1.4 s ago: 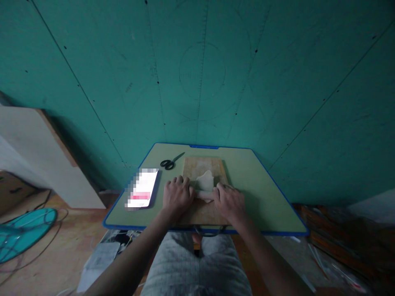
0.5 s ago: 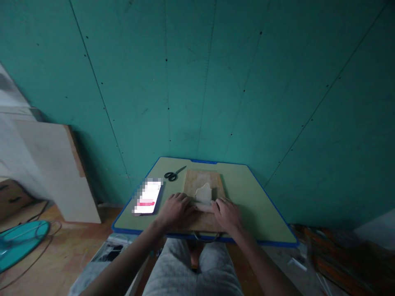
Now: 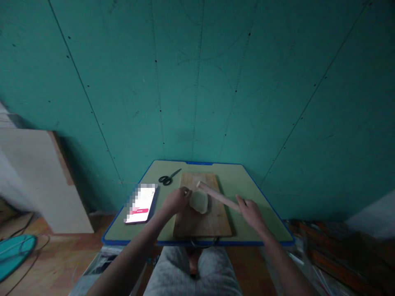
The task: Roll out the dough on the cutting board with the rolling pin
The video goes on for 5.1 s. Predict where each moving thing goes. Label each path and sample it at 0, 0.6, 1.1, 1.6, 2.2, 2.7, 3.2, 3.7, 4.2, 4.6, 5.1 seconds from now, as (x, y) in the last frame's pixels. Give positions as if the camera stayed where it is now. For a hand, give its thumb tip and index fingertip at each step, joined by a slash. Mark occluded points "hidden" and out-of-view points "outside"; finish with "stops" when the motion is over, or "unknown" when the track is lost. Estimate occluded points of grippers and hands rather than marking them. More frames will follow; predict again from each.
wooden rolling pin: (221, 198) (221, 195) (200, 206) (200, 208) (199, 200) (199, 196) (199, 200) (202, 207) (203, 214) (203, 205) (203, 200)
left hand: (190, 191)/(189, 194) (192, 198)/(195, 199) (178, 188)/(180, 191) (186, 201)/(185, 200) (183, 191)/(182, 190) (182, 184)/(181, 183) (186, 191)/(184, 187) (188, 200)/(185, 197) unknown
right hand: (236, 196)/(235, 209) (233, 195)/(233, 210) (219, 195)/(222, 205) (211, 194)/(212, 198) (207, 183)/(209, 187) (208, 178)/(208, 182) (211, 186)/(210, 185) (214, 201)/(212, 196) (214, 214)/(213, 211) (215, 196)/(217, 199) (215, 188)/(216, 194)

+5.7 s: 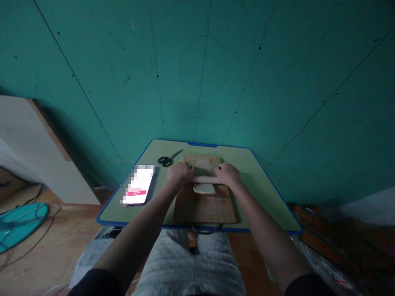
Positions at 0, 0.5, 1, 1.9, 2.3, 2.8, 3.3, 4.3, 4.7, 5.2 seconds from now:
wooden rolling pin: (205, 179) (204, 179) (203, 183) (203, 198) (210, 189) (248, 176) (242, 179) (236, 181) stops
piece of pale dough: (204, 187) (204, 187) (204, 187) (204, 187) (204, 187) (206, 189) (202, 190) (206, 195) (211, 189) (208, 189)
left hand: (192, 166)/(186, 170) (191, 166)/(185, 170) (191, 173)/(185, 172) (189, 202)/(185, 186) (185, 192)/(184, 176) (209, 202)/(211, 192) (203, 183)/(198, 183) (214, 207)/(218, 191) (213, 192)/(216, 183) (209, 194)/(211, 183)
right hand: (217, 168)/(217, 171) (215, 168)/(216, 172) (217, 181)/(214, 181) (215, 204)/(217, 195) (228, 197)/(228, 192) (255, 194)/(249, 201) (253, 197)/(248, 204) stops

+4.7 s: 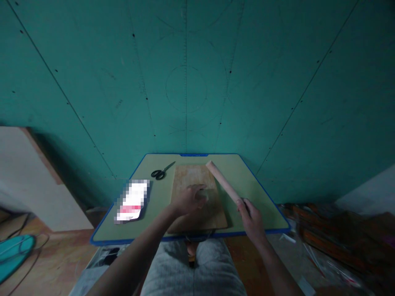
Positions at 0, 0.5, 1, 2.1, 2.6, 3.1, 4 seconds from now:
wooden rolling pin: (226, 186) (225, 186) (225, 186) (201, 190) (197, 206) (199, 204) (197, 192)
piece of pale dough: (202, 197) (200, 198) (196, 197) (194, 200) stops
left hand: (205, 200)/(207, 190) (201, 203)/(203, 191) (199, 191)/(199, 194) (178, 179)/(180, 174) (177, 198)/(175, 205) (181, 193)/(178, 196) (179, 179)/(178, 183)
right hand: (239, 201)/(237, 209) (238, 201)/(237, 209) (238, 201)/(236, 209) (220, 194)/(222, 204) (212, 196)/(214, 203) (216, 201)/(214, 203) (209, 182)/(212, 187)

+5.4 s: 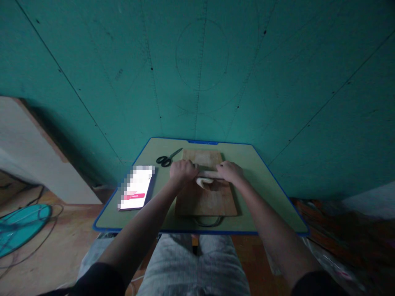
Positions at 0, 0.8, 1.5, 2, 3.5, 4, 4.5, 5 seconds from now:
wooden rolling pin: (207, 174) (203, 188) (216, 160) (193, 156) (233, 157) (233, 158) (238, 162) (234, 166)
piece of pale dough: (204, 182) (204, 182) (207, 185) (207, 196) (212, 196) (212, 201) (203, 205) (203, 205)
left hand: (195, 165)/(187, 168) (192, 190)/(187, 190) (207, 191)/(197, 182) (201, 189)/(205, 188) (216, 201)/(215, 186) (208, 195)/(206, 180) (186, 190)/(188, 179) (186, 202)/(189, 188)
right hand: (218, 167)/(220, 171) (215, 186)/(217, 190) (217, 179)/(223, 185) (199, 170)/(204, 173) (224, 171)/(227, 180) (224, 171)/(227, 179) (224, 177)/(223, 179) (223, 184)/(221, 187)

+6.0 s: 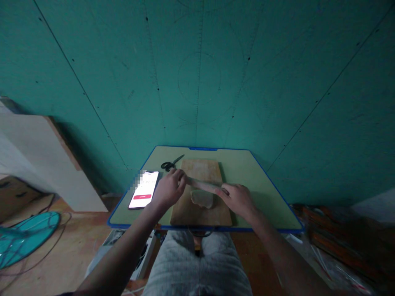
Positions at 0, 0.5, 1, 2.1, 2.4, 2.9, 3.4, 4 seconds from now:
wooden rolling pin: (204, 187) (204, 188) (204, 188) (205, 190) (204, 191) (205, 194) (206, 193) (206, 199)
left hand: (184, 176)/(185, 178) (185, 184)/(183, 184) (186, 182)/(184, 186) (184, 186)/(183, 187) (184, 185)/(181, 190) (185, 186)/(180, 192) (183, 189)/(181, 191) (183, 191)/(179, 200)
right hand: (215, 189)/(223, 197) (218, 182)/(217, 186) (220, 185)/(218, 187) (218, 184)/(223, 194) (222, 191)/(221, 193) (223, 188)/(225, 196) (220, 193)/(225, 201) (225, 191)/(229, 200)

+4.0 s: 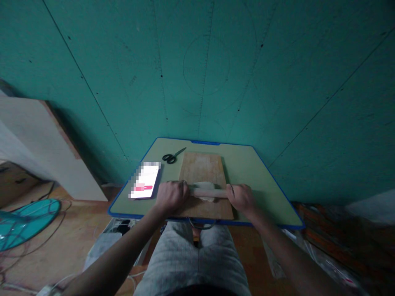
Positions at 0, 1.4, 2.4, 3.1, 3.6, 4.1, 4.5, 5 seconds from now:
wooden rolling pin: (207, 192) (202, 179) (201, 185) (205, 177) (207, 181) (205, 184) (207, 187) (208, 191)
left hand: (185, 184)/(180, 193) (182, 176)/(182, 177) (181, 180)/(179, 182) (188, 167)/(184, 175) unknown
right hand: (226, 185)/(229, 195) (218, 174)/(217, 181) (220, 178)/(219, 180) (223, 173)/(224, 179) (222, 176)/(221, 181) (221, 181)/(219, 185) (221, 181)/(223, 188) (222, 185)/(223, 193)

